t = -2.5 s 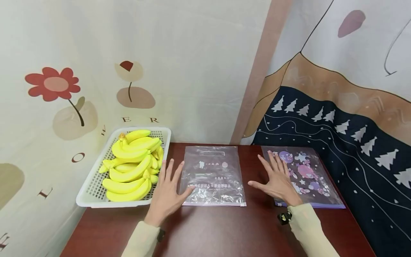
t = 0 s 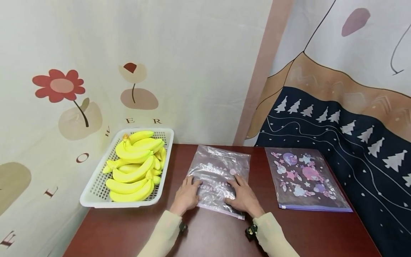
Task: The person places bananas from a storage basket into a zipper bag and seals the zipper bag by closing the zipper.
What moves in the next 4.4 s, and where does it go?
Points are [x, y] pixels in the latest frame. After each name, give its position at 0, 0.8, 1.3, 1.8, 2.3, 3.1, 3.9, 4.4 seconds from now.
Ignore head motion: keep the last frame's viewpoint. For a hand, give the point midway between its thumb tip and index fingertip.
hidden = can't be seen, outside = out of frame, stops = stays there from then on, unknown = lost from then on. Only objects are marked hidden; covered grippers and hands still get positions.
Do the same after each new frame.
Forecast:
clear zipper bag with pale pink zipper: [218, 180] [218, 184] [218, 184] [218, 184] [222, 183] [224, 183] stops
left hand: [195, 190] [195, 187] [200, 190] [203, 196] [201, 191] [200, 187] [191, 187] [189, 199]
right hand: [220, 190] [219, 196] [226, 185] [226, 184] [227, 187] [225, 192] [220, 196] [201, 200]

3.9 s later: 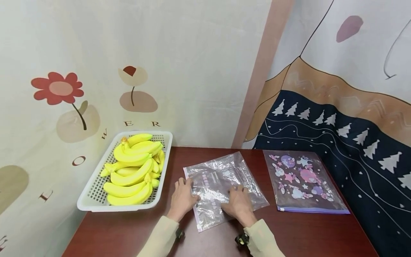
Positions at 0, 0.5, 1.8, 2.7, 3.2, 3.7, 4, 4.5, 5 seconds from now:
clear zipper bag with pale pink zipper: [223, 187] [224, 188] [227, 187] [222, 183] [222, 180] [226, 186] [216, 177] [213, 179] [216, 183]
left hand: [190, 190] [188, 202] [188, 198] [188, 174] [181, 169] [182, 172] [173, 165] [174, 164] [184, 165]
right hand: [219, 198] [200, 203] [200, 193] [218, 176] [222, 172] [207, 173] [223, 162] [222, 162] [219, 161]

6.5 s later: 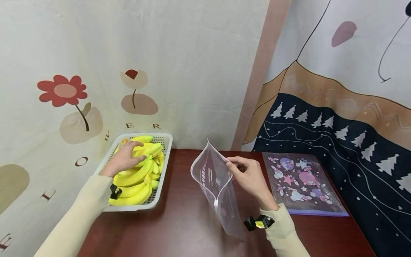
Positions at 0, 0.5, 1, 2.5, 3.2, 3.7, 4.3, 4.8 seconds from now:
large bunch of yellow bananas: [141, 152] [141, 153] [141, 152] [145, 133] [158, 134] [168, 135] [180, 140] [188, 144]
left hand: [138, 152] [135, 157] [134, 155] [139, 136] [152, 138] [161, 140] [169, 141] [177, 147]

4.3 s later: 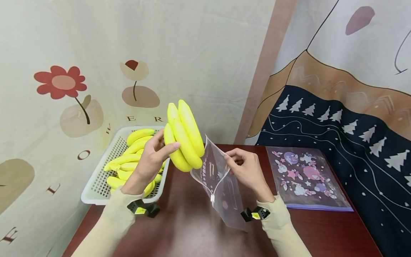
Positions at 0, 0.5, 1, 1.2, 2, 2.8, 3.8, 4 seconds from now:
clear zipper bag with pale pink zipper: [220, 183] [223, 188] [222, 190] [223, 189] [225, 185] [225, 185] [218, 179] [214, 176]
large bunch of yellow bananas: [184, 136] [192, 141] [206, 156] [208, 158] [212, 166] [214, 172] [224, 194] [220, 192]
left hand: [173, 137] [181, 143] [198, 158] [200, 159] [201, 169] [200, 175] [187, 169] [190, 166]

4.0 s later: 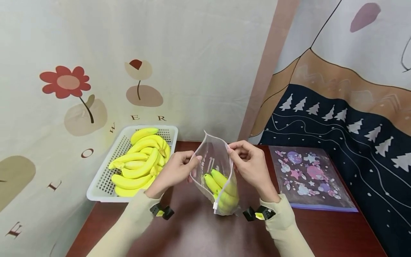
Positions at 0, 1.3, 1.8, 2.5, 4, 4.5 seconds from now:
large bunch of yellow bananas: [222, 191] [215, 185] [216, 183] [217, 185] [221, 183] [221, 183]
pair of yellow bananas: [145, 166] [145, 166] [145, 166] [145, 166] [145, 161] [151, 150]
left hand: [193, 164] [196, 157] [196, 153] [174, 152] [136, 165] [145, 156]
right hand: [222, 151] [226, 167] [225, 156] [224, 161] [229, 159] [230, 156]

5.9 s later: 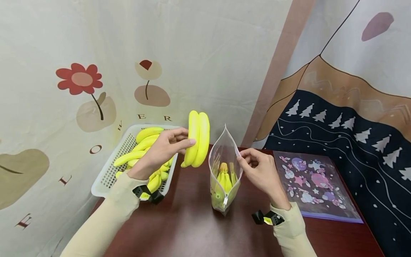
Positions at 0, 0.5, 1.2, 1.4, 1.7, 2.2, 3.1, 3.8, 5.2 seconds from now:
clear zipper bag with pale pink zipper: [225, 173] [226, 177] [224, 183] [224, 185] [221, 182] [221, 178] stops
large bunch of yellow bananas: [224, 186] [224, 187] [223, 193] [222, 195] [221, 197] [221, 198] [220, 197] stops
pair of yellow bananas: [198, 140] [214, 132] [225, 154] [226, 158] [223, 160] [224, 165] [226, 167] [222, 169] [223, 169]
left hand: [190, 139] [205, 136] [216, 154] [217, 157] [214, 160] [212, 166] [197, 156] [199, 156] [154, 168]

